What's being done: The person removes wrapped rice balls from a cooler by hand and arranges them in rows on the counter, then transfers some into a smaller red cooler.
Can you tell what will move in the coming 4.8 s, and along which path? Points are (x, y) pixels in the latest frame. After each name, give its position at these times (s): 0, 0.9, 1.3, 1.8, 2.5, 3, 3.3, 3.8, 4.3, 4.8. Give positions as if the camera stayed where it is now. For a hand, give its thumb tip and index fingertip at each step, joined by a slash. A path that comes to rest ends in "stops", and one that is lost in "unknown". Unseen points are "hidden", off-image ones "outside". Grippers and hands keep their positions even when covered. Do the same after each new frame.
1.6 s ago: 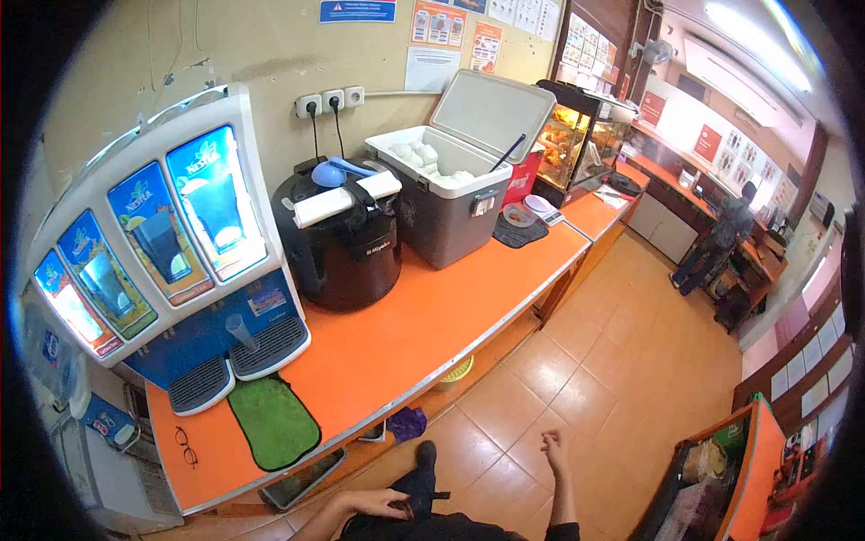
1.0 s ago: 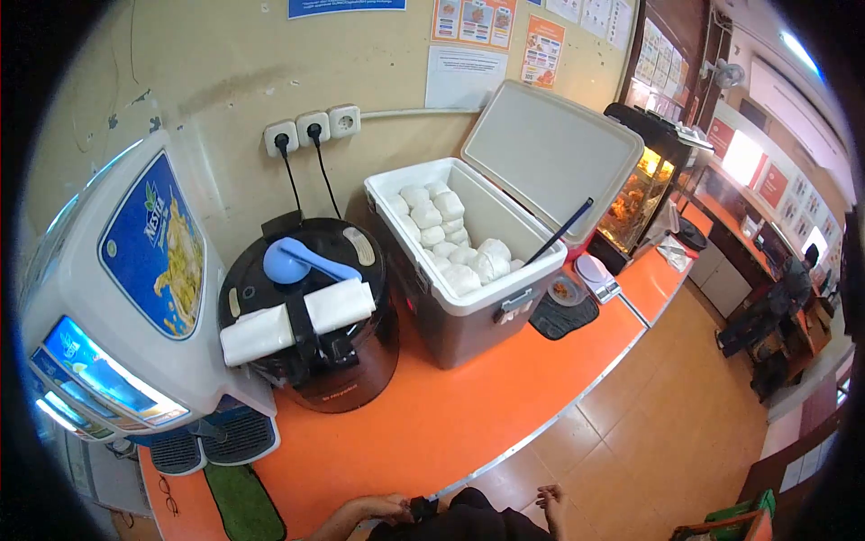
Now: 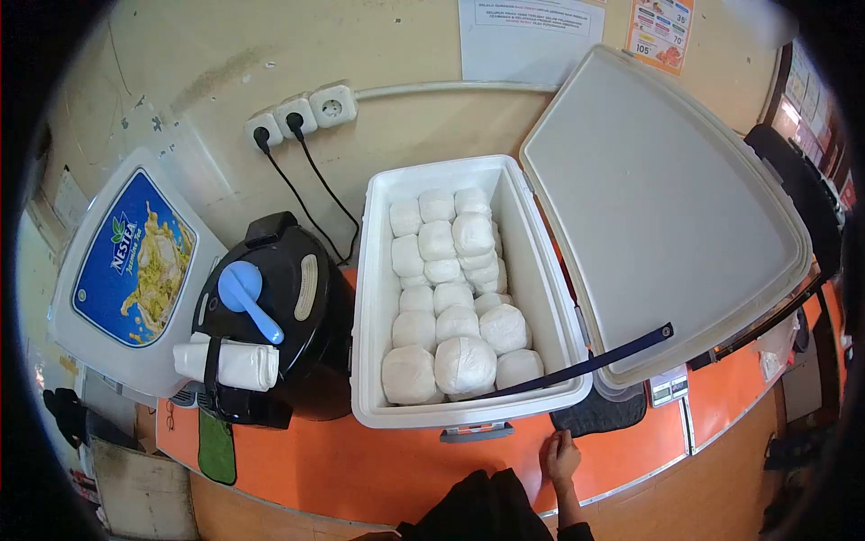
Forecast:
white wrapped rice ball: (409, 375) (409, 375) (409, 375) (419, 374) (340, 351) (418, 499) (465, 471) (488, 469) (476, 474) (476, 474)
white wrapped rice ball: (465, 365) (465, 365) (465, 365) (457, 365) (582, 475) (551, 470) (531, 464) (524, 455) (530, 477) (530, 477)
left hand: (381, 524)/(385, 519) (408, 411)/(397, 407) (407, 406)/(394, 391) (424, 401)/(423, 349) (299, 353)/(353, 292) (439, 534)/(436, 484) (476, 487)/(469, 458) (491, 488)/(493, 453) (439, 446)/(445, 439) (439, 359)/(431, 306)
right hand: (558, 441)/(557, 439) (545, 382)/(546, 385) (480, 381)/(479, 354) (463, 395)/(447, 345) (626, 471)/(573, 438) (540, 468)/(542, 453) (520, 464)/(535, 449) (506, 470)/(530, 442) (528, 425)/(538, 421) (486, 356)/(486, 301)

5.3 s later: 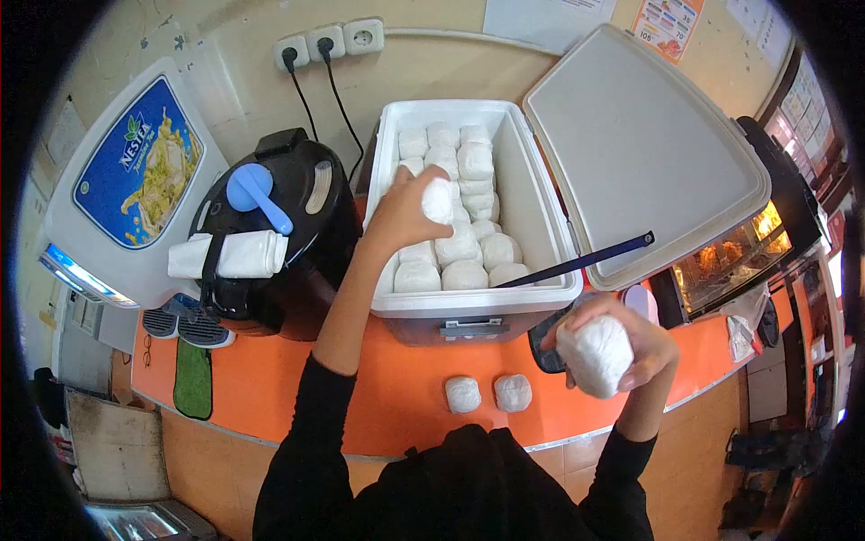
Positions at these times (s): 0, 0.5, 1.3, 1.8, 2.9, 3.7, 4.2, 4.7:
white wrapped rice ball: (462, 395) (462, 395) (472, 393) (494, 407) stops
white wrapped rice ball: (435, 202) (403, 394) (450, 365) (480, 373) stops
white wrapped rice ball: (595, 354) (485, 360) (503, 365) (515, 367) stops
white wrapped rice ball: (465, 276) (465, 276) (465, 276) (465, 276) (486, 255) (444, 365) stops
white wrapped rice ball: (416, 277) (416, 277) (416, 277) (416, 277) (429, 267) (353, 381) (417, 370) (404, 359)
white wrapped rice ball: (457, 245) (457, 245) (457, 245) (457, 245) (457, 245) (457, 245) (457, 245) (440, 231)
left hand: (441, 239)/(438, 190) (414, 415)/(408, 381) (489, 405)/(475, 376) (494, 397)/(490, 383) (436, 292)/(442, 255) (369, 401)/(356, 356) (418, 387)/(423, 357) (318, 313)/(316, 298)
right hand: (613, 386)/(562, 319) (478, 384)/(474, 353) (491, 385)/(499, 357) (507, 369)/(511, 349) (471, 277)/(467, 243) (430, 387)/(430, 356) (478, 278)/(473, 268) (435, 256)/(428, 219)

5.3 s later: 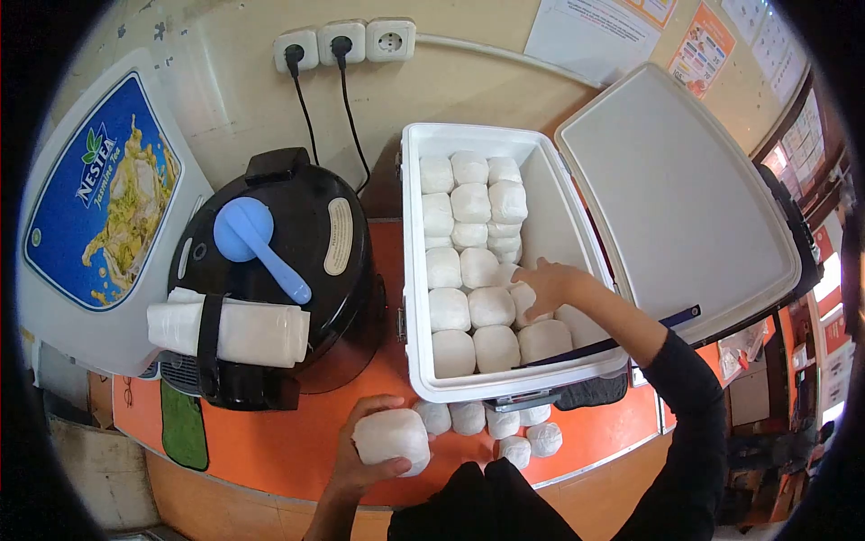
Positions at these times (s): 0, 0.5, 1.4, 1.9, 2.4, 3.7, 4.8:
white wrapped rice ball: (391, 441) (397, 416) stops
white wrapped rice ball: (524, 300) (535, 285) (470, 459) (482, 459) stops
white wrapped rice ball: (545, 341) (545, 341) (545, 341) (545, 341) (544, 310) (447, 453) (447, 454)
white wrapped rice ball: (491, 307) (491, 307) (491, 307) (491, 307) (491, 307) (497, 290) (408, 463)
left hand: (412, 463)/(390, 403) (407, 419)/(386, 400) (437, 444)/(440, 441) (456, 450)/(460, 449) (414, 435)/(429, 398) (457, 462)/(447, 447) (424, 474)/(403, 451)
right hand: (526, 325)/(516, 281) (533, 315)/(529, 267) (453, 481)/(459, 446) (528, 344)/(535, 319) (541, 349)/(536, 287) (494, 323)/(489, 278) (492, 359)/(487, 335)

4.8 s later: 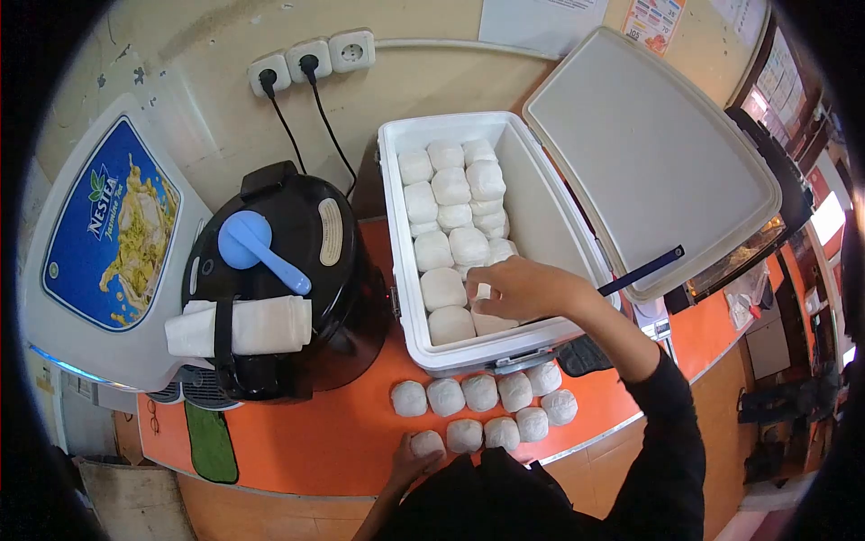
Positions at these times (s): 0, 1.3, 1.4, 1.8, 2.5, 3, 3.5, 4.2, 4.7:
white wrapped rice ball: (493, 319) (393, 416) (390, 427) (389, 437) stops
white wrapped rice ball: (533, 307) (533, 307) (533, 307) (526, 313) (425, 322) (373, 410) (377, 402) stops
white wrapped rice ball: (450, 326) (450, 326) (450, 326) (450, 326) (444, 327) (440, 328) (442, 325) (603, 412) (560, 438)
left hand: (443, 453)/(422, 434) (404, 427)/(382, 391) (402, 431)/(381, 411) (397, 435)/(376, 424) (375, 389)/(400, 325) (386, 413)/(365, 392) (381, 403)/(362, 390) (437, 455)/(442, 436) (529, 464)/(549, 453)
right hand: (481, 322)/(476, 301) (490, 288)/(493, 262) (512, 314)/(512, 285) (523, 339)/(511, 296) (439, 356)/(418, 294) (445, 356)/(425, 304) (442, 352)/(426, 306) (610, 444)/(593, 395) (551, 460)/(571, 423)

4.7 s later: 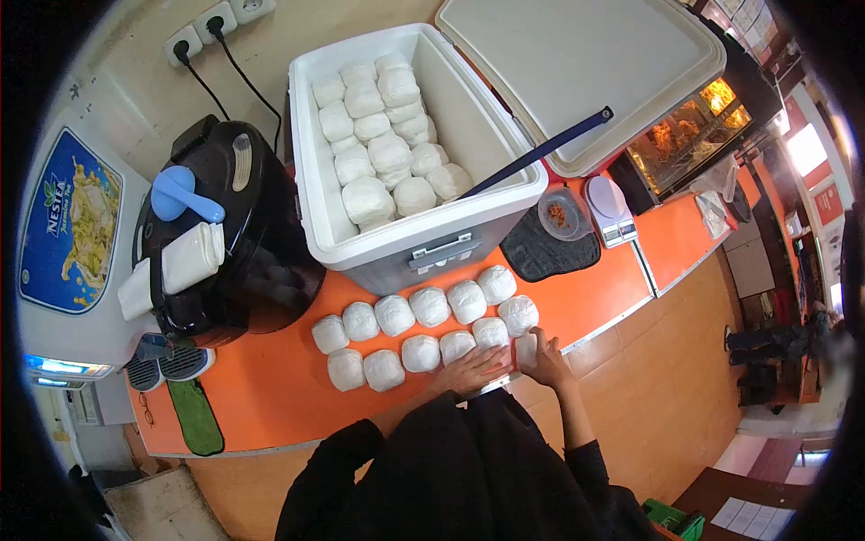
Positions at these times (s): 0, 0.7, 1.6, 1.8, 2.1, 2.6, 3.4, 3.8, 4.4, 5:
white wrapped rice ball: (368, 200) (368, 200) (368, 200) (368, 200) (368, 200) (368, 200) (360, 203) (324, 136) (301, 315) (384, 385)
left hand: (493, 381)/(512, 367) (484, 347)/(498, 332) (413, 371)/(405, 339) (418, 376)/(414, 342) (441, 362)/(442, 332) (389, 373)/(337, 358) (305, 323)/(285, 314) (266, 178)/(267, 152) (313, 327)/(307, 301) (395, 386)/(378, 372)
right hand: (518, 375)/(534, 333) (508, 358)/(514, 309) (446, 364)/(426, 336) (448, 364)/(429, 336) (458, 358)/(449, 318) (499, 313)/(518, 289) (361, 237)/(345, 186) (319, 170)/(308, 127) (370, 208)/(356, 194) (358, 217)/(349, 188)

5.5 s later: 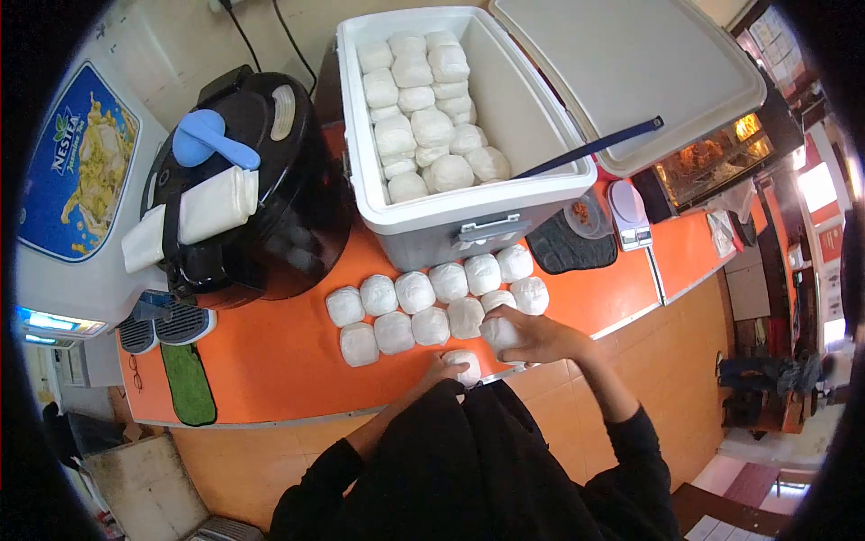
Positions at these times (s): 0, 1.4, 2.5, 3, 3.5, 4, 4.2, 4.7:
white wrapped rice ball: (461, 367) (474, 352) stops
white wrapped rice ball: (431, 127) (427, 134) (366, 354) (397, 379) (402, 370) (402, 367) (402, 367) hidden
white wrapped rice ball: (395, 137) (395, 137) (393, 135) (459, 318) (435, 365) (440, 360) stops
white wrapped rice ball: hidden hidden hidden (427, 144) (427, 144) (427, 144) (428, 147) (398, 105)
left hand: (468, 365)/(455, 353) (389, 122)/(415, 149) (369, 345)/(358, 331) (403, 379)/(383, 367) (409, 379)/(381, 356) (381, 347)/(381, 333) (393, 291)/(394, 270) (325, 154)/(339, 136)
right hand: (504, 359)/(492, 320) (434, 154)/(414, 116) (385, 161)/(374, 121) (471, 365)/(423, 297) (430, 386)/(422, 349) (437, 162)/(433, 136) (425, 169)/(411, 132) (404, 126)/(393, 85)

